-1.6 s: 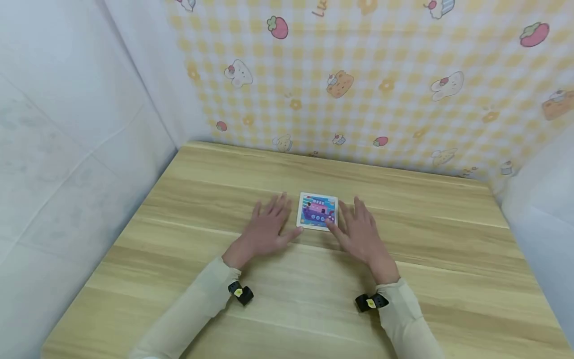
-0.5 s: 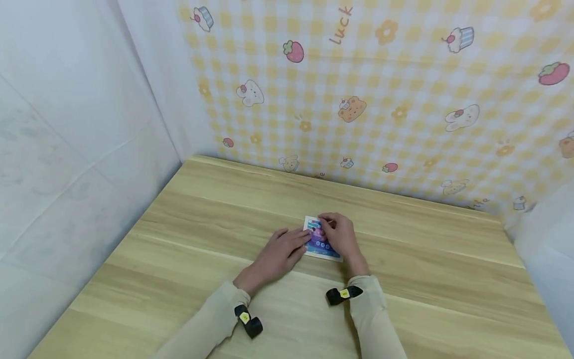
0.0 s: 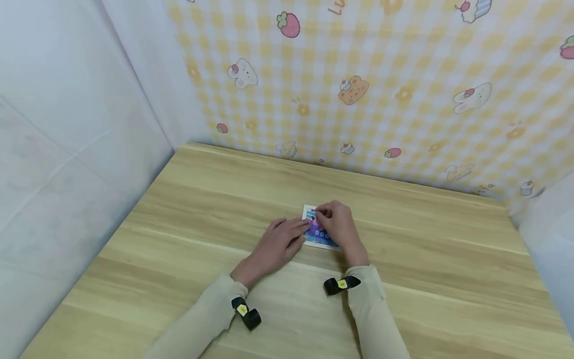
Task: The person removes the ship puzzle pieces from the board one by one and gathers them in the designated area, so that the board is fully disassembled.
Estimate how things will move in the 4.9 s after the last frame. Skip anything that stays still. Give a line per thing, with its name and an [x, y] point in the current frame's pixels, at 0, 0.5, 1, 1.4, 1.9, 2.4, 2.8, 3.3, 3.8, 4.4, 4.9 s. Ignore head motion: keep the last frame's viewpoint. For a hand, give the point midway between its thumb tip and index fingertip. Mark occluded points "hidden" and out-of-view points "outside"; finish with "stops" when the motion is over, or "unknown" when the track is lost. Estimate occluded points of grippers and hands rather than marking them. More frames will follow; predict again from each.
teal and white striped corner puzzle piece: [310, 213] [311, 213] [311, 213] [311, 213] [311, 212] [310, 212] [310, 212] [337, 212] [371, 228] stops
right hand: [313, 213] [311, 212] [312, 211] [313, 211] [313, 209] [312, 208] [311, 209] [339, 209] [374, 224] stops

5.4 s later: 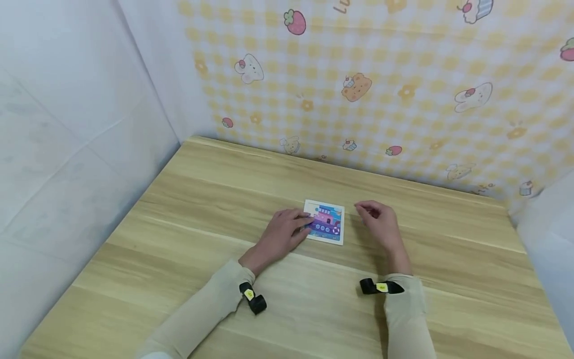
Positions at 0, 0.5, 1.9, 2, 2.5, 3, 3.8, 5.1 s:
blue puzzle piece with ship windows: [325, 210] [325, 210] [324, 207] [325, 208] [324, 207] [325, 206] [324, 207] [397, 231]
right hand: [355, 207] [318, 208] [317, 211] [317, 211] [317, 209] [317, 209] [323, 205] [401, 228]

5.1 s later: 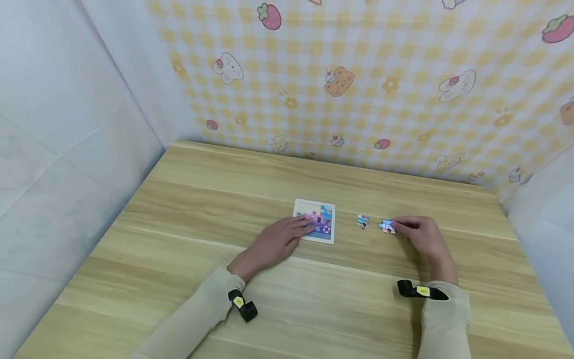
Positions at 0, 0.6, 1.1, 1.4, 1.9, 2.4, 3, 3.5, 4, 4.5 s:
right hand: [392, 223] [390, 224] [392, 220] [395, 213] [336, 201] [319, 212] [319, 214] [319, 214] [319, 214] [321, 209]

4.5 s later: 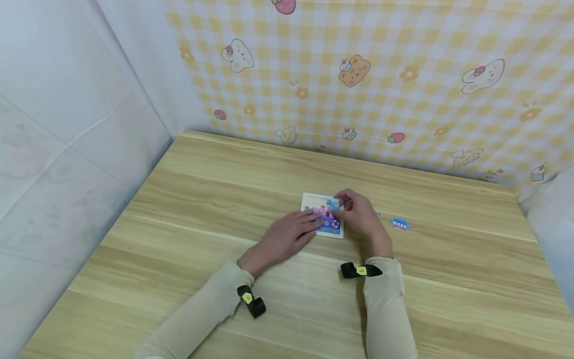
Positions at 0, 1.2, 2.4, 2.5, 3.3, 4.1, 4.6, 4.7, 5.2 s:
light blue sky corner puzzle piece: [334, 203] [388, 207] [426, 230] stops
left hand: [318, 228] [317, 230] [317, 229] [317, 229] [310, 228] [301, 236] stops
right hand: [331, 204] [390, 203] [429, 228] [428, 227] [435, 229] [340, 206] [306, 207] stops

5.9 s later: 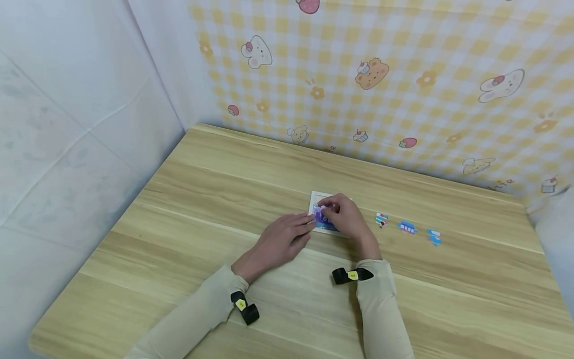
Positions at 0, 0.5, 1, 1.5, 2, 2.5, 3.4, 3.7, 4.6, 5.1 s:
purple ship bow puzzle piece: [318, 210] [319, 211] [319, 211] [319, 210] [320, 210] [321, 209] [382, 238] [379, 235] [382, 236] [384, 237]
right hand: [318, 208] [319, 208] [319, 207] [319, 208] [319, 208] [322, 208] [385, 237] [382, 233] [383, 231] [388, 229]

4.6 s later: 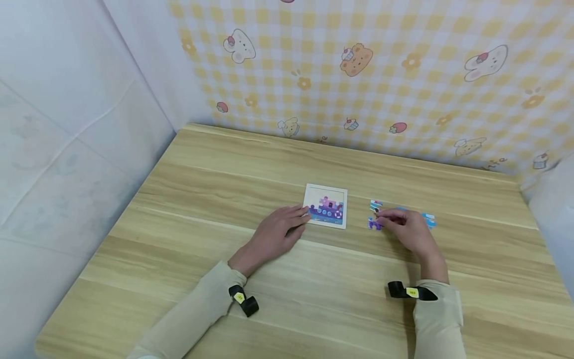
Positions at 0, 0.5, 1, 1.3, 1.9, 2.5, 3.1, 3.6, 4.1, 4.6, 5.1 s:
pink and purple ship cabin puzzle piece: [326, 203] [326, 203] [326, 203] [326, 203] [324, 204] [324, 204] [324, 203] [323, 202] [324, 202] [323, 201] [349, 200]
right hand: [376, 219] [379, 216] [339, 201] [325, 195] [323, 199] [322, 200] [322, 199] [323, 198] [322, 197] [323, 199] [349, 195]

